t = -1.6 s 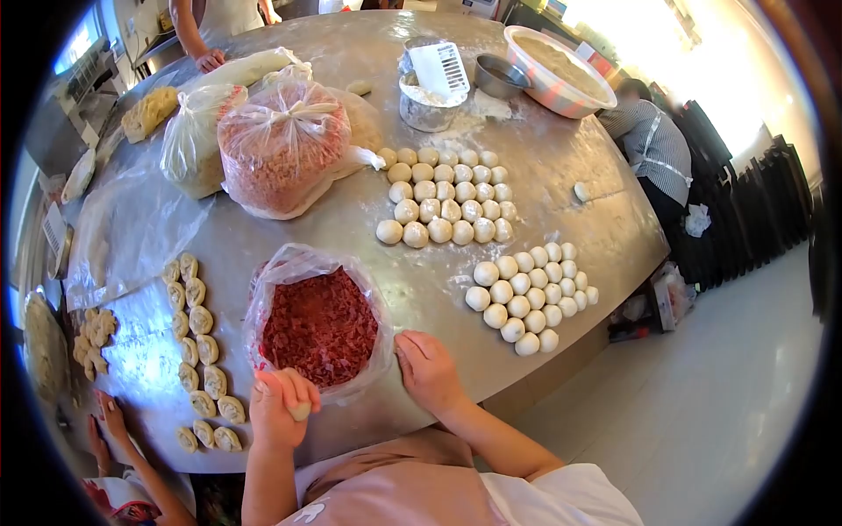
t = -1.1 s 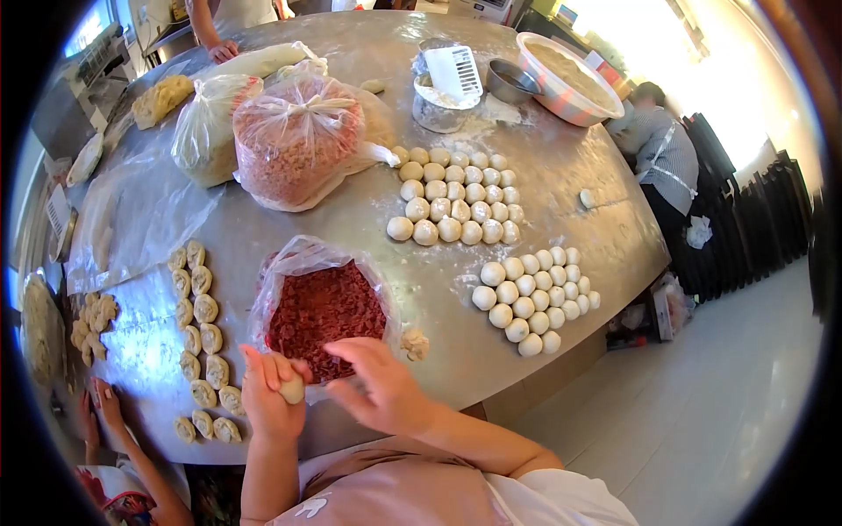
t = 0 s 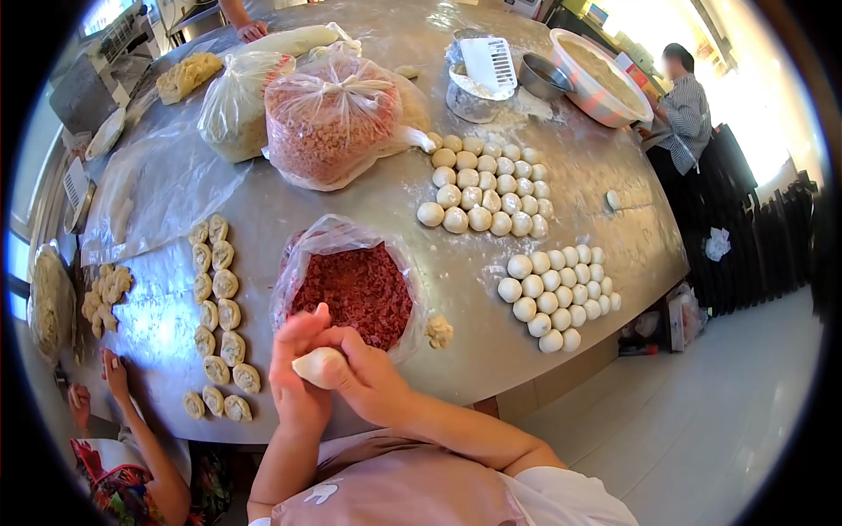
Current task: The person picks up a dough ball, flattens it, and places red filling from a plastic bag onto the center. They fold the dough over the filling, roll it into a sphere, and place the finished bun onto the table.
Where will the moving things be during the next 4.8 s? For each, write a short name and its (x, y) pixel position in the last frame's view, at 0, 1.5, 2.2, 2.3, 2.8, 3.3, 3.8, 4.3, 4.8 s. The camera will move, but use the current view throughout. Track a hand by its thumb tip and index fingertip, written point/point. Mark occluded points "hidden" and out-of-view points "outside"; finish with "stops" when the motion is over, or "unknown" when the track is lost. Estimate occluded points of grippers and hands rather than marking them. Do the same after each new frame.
round white filled bun: (320, 367) hidden hidden hidden (587, 331) stops
left hand: (271, 371)/(310, 324) (378, 360)/(390, 341) (376, 366)/(390, 349) (368, 365)/(383, 348) (331, 359)/(349, 343) (288, 357)/(290, 346) (324, 353)/(295, 320) stops
right hand: (327, 359)/(317, 343) (589, 313)/(588, 334) (593, 315)/(591, 331) (593, 315)/(592, 330) (617, 321)/(614, 327) (479, 322)/(481, 330) (428, 314)/(436, 324) (505, 281)/(499, 299) (448, 301)/(454, 307)

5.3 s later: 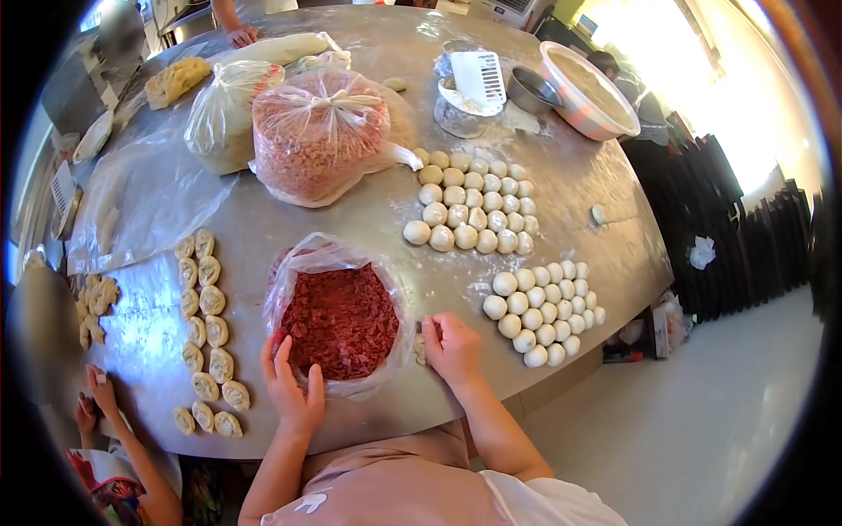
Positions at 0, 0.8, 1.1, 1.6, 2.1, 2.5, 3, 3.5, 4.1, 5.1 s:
right hand: (427, 321)/(436, 326) (433, 302)/(442, 292) (422, 278)/(440, 246) (552, 261)/(578, 262) (483, 266)/(511, 242) (410, 264)/(431, 230) (417, 259)/(443, 227) (467, 247)/(501, 230) (419, 239)/(444, 213) (501, 224)/(520, 216)

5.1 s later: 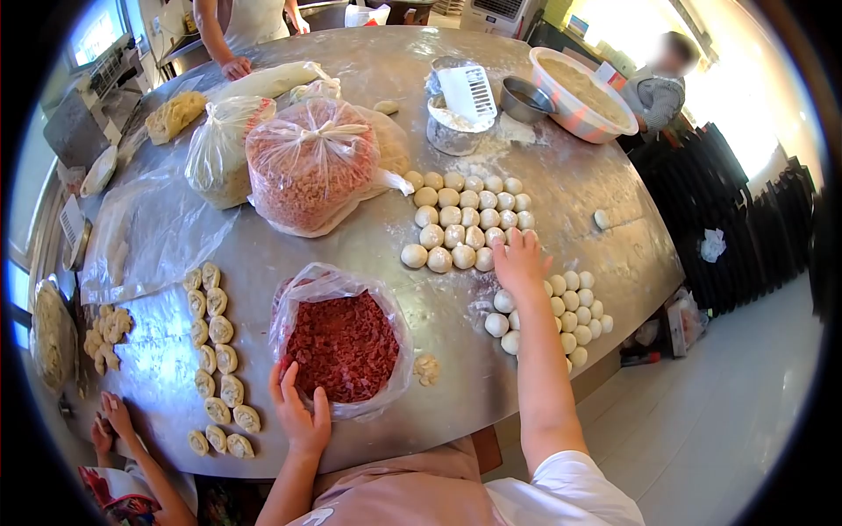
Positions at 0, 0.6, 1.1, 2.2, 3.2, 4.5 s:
right hand: (497, 241)/(517, 230) (469, 235)/(488, 212) (423, 239)/(438, 213) (464, 206)/(480, 190) (441, 193)/(454, 180) (361, 380)/(367, 373)

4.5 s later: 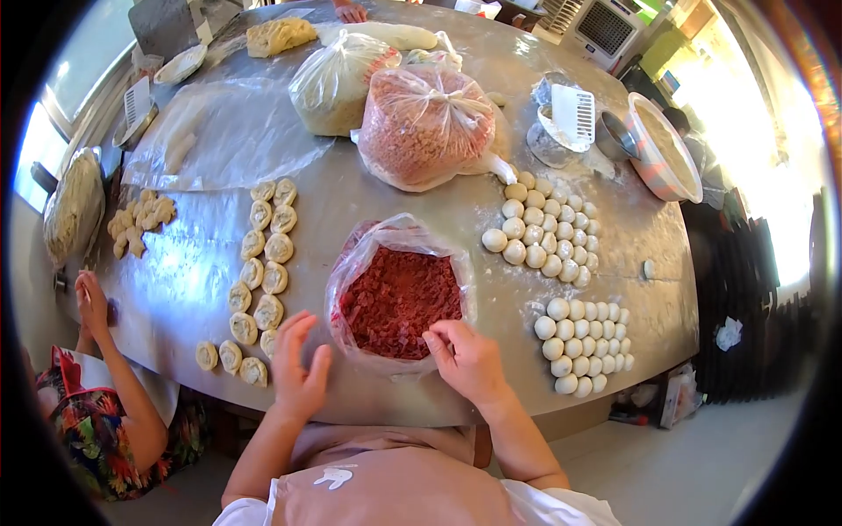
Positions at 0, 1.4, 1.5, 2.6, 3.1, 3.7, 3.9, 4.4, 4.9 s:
flattened dough round: (254, 372) (249, 343) (279, 341) (393, 306) (394, 309) (398, 311) (406, 322) (405, 316) (435, 302)
left hand: (323, 350)/(310, 320) (242, 336)/(253, 320) (274, 331)/(286, 319) (387, 299)/(401, 294) (384, 298)/(393, 291) (379, 296)/(395, 289) (393, 306)/(411, 301) (404, 317)/(415, 299) (415, 320)/(423, 291)
right hand: (428, 337)/(436, 331) (387, 327)/(396, 313) (395, 320)/(405, 308) (397, 318)/(393, 296) (417, 307)/(418, 283) (411, 320)/(422, 290) (380, 348)/(396, 286) (394, 326)/(388, 293) (457, 284)/(437, 258)

